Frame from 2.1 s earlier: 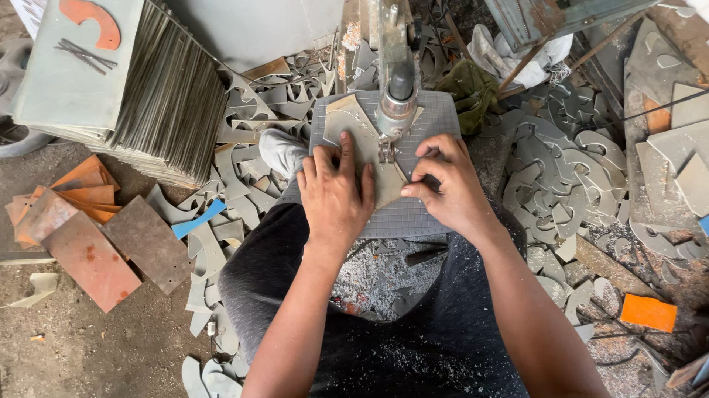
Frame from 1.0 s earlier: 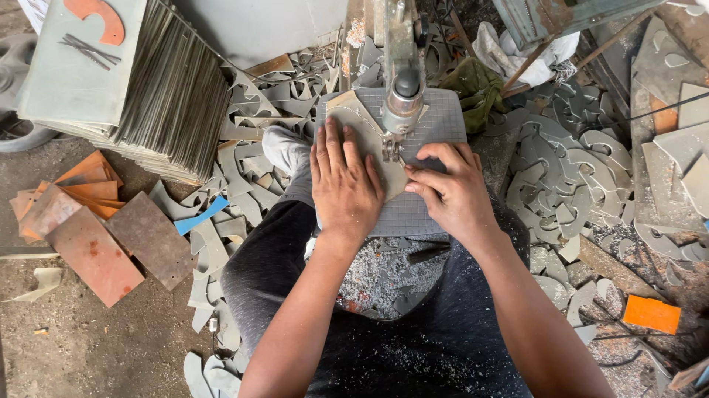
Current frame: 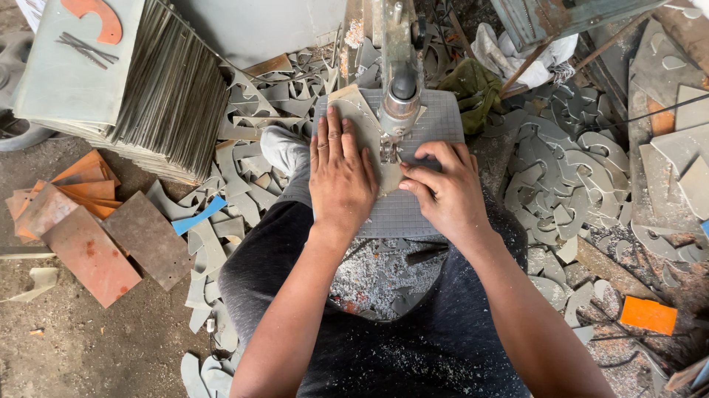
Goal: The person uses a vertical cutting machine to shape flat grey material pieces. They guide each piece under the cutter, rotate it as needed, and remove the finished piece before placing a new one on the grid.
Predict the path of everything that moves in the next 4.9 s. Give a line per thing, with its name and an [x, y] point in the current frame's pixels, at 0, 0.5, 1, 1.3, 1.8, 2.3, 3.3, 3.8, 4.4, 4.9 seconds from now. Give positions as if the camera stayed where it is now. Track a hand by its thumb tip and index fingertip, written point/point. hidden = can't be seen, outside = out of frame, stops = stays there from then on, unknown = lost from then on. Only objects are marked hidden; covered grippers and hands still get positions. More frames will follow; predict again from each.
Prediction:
flat grey curved workpiece: [369, 143] [368, 139] [368, 136] [368, 134] [367, 132] [367, 129] [365, 123] [365, 120] [365, 116] [363, 114]
left hand: [365, 150]/[341, 117] [363, 148]/[341, 115] [363, 146]/[341, 113] [363, 143]/[341, 111] [364, 140]/[341, 110] [362, 139]/[338, 107] [361, 134]/[337, 103] [360, 129]/[337, 99] [360, 125]/[339, 96] [360, 123]/[339, 93]
right hand: [402, 186]/[404, 172] [402, 182]/[402, 166] [402, 180]/[402, 163] [402, 177]/[402, 162] [401, 175]/[402, 160] [401, 170]/[402, 157] [410, 166]/[400, 153] [408, 165]/[402, 152] [409, 162]/[401, 152] [406, 160]/[404, 153]

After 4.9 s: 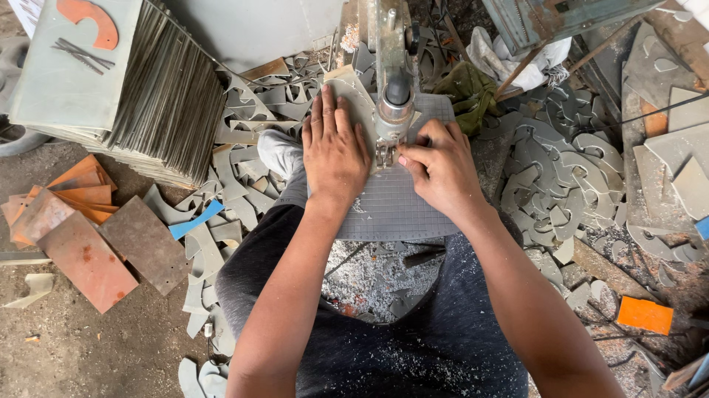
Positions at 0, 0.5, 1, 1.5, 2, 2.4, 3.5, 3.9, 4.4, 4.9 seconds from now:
flat grey curved workpiece: [360, 116] [360, 115] [361, 112] [344, 147] [343, 175] [350, 184] [356, 177] [361, 177] stops
left hand: [357, 125]/[336, 95] [357, 124]/[336, 94] [356, 120]/[336, 91] [343, 165]/[314, 140] [338, 210]/[309, 187] [341, 201]/[329, 174] [346, 197]/[344, 175] [351, 199]/[348, 175] [359, 198]/[354, 176] [360, 198]/[355, 176]
right hand: [403, 162]/[400, 155] [402, 159]/[401, 155] [403, 156]/[405, 154] [404, 168]/[416, 162] [394, 198]/[405, 179] [383, 207]/[386, 195] [391, 190]/[396, 187] [397, 187]/[400, 185] [406, 184]/[410, 186] [406, 181]/[410, 184]

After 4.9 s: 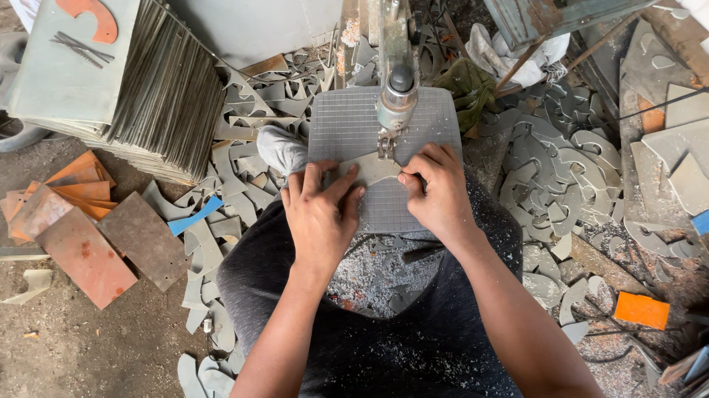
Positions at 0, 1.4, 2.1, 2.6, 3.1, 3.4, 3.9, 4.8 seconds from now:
flat grey curved workpiece: [364, 169] [362, 163] [361, 162] [362, 161] [363, 170] [365, 179] [375, 193] [387, 200]
left hand: [360, 192]/[355, 169] [359, 184]/[352, 161] [360, 182]/[353, 159] [364, 183]/[355, 162] [355, 189]/[359, 169] [353, 190]/[361, 174] [366, 200]/[370, 173] [424, 251]/[373, 195]
right hand: [406, 175]/[410, 178] [405, 192]/[402, 173] [403, 186]/[401, 168] [404, 182]/[404, 163] [404, 178]/[404, 158] [404, 176]/[406, 157] [408, 172]/[404, 149] [410, 166]/[400, 144]

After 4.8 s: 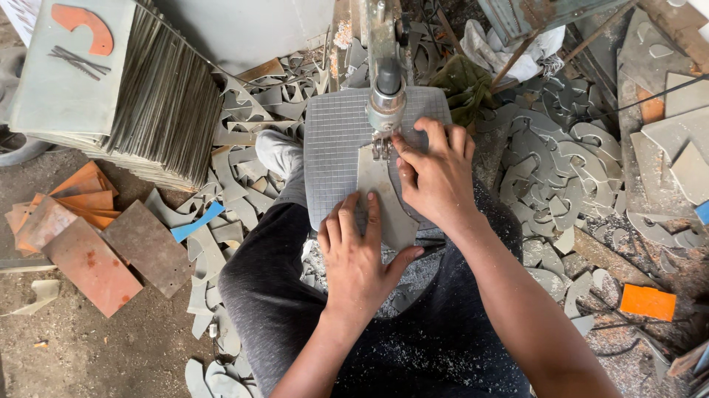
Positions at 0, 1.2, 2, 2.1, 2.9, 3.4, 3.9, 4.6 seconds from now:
flat grey curved workpiece: [382, 199] [375, 192] [374, 188] [374, 188] [373, 185] [372, 182] stops
left hand: [421, 249]/[367, 194] [403, 252]/[363, 187] [402, 248]/[363, 185] [402, 248]/[363, 185] [400, 243]/[363, 180] [396, 243]/[362, 178] stops

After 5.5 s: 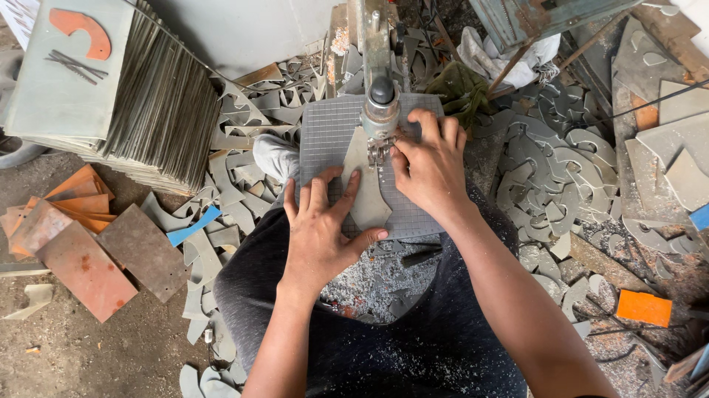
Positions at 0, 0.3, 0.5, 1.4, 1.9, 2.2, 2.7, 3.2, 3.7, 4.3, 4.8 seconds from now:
flat grey curved workpiece: [367, 180] [367, 178] [367, 179] [364, 180] [354, 209] [376, 219] [386, 193] [394, 178] [400, 193] [390, 203] [387, 185]
left hand: [391, 239]/[357, 177] [390, 235]/[356, 174] [389, 236]/[358, 179] [391, 225]/[347, 178] [407, 286]/[371, 231] [360, 231]/[348, 196] [356, 219]/[357, 195] [373, 212]/[369, 189] [373, 224]/[364, 203] [374, 224]/[352, 210] [372, 212]/[352, 192]
right hand: [398, 156]/[399, 152] [398, 151]/[397, 135] [398, 148]/[400, 120] [417, 151]/[429, 121] [387, 240]/[388, 200] [399, 232]/[412, 185] [414, 195]/[421, 175] [412, 186]/[419, 157] [408, 207]/[436, 162] [393, 180]/[439, 162] [394, 193]/[419, 159]

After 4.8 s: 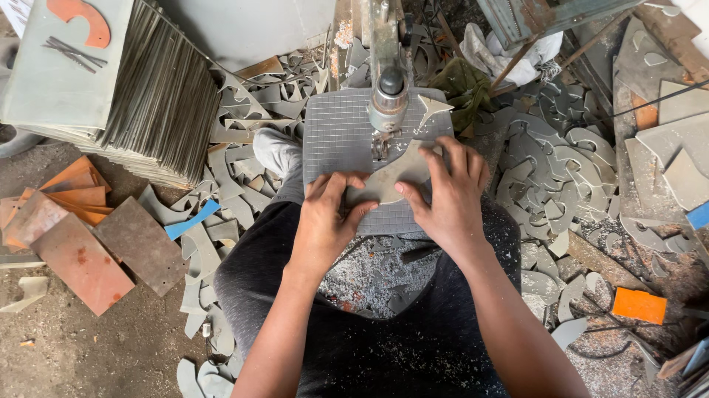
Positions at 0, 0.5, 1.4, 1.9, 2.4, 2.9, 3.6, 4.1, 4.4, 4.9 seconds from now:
flat grey curved workpiece: [391, 179] [389, 170] [387, 170] [385, 168] [385, 168] [384, 168] [379, 167] [379, 167] [381, 165] [385, 165]
left hand: [376, 206]/[356, 185] [377, 197]/[355, 179] [376, 196]/[353, 180] [369, 193]/[348, 175] [365, 189]/[346, 169] [357, 185]/[344, 162] [349, 177]/[346, 159] [380, 191]/[344, 161] [387, 188]/[344, 155] [392, 185]/[344, 144]
right hand: [398, 187]/[424, 154] [395, 177]/[421, 144] [394, 175]/[418, 144] [391, 176]/[415, 149] [389, 175]/[414, 150] [407, 181]/[415, 157] [400, 184]/[415, 167] [395, 185]/[414, 169] [403, 186]/[415, 172] [411, 188]/[416, 176]

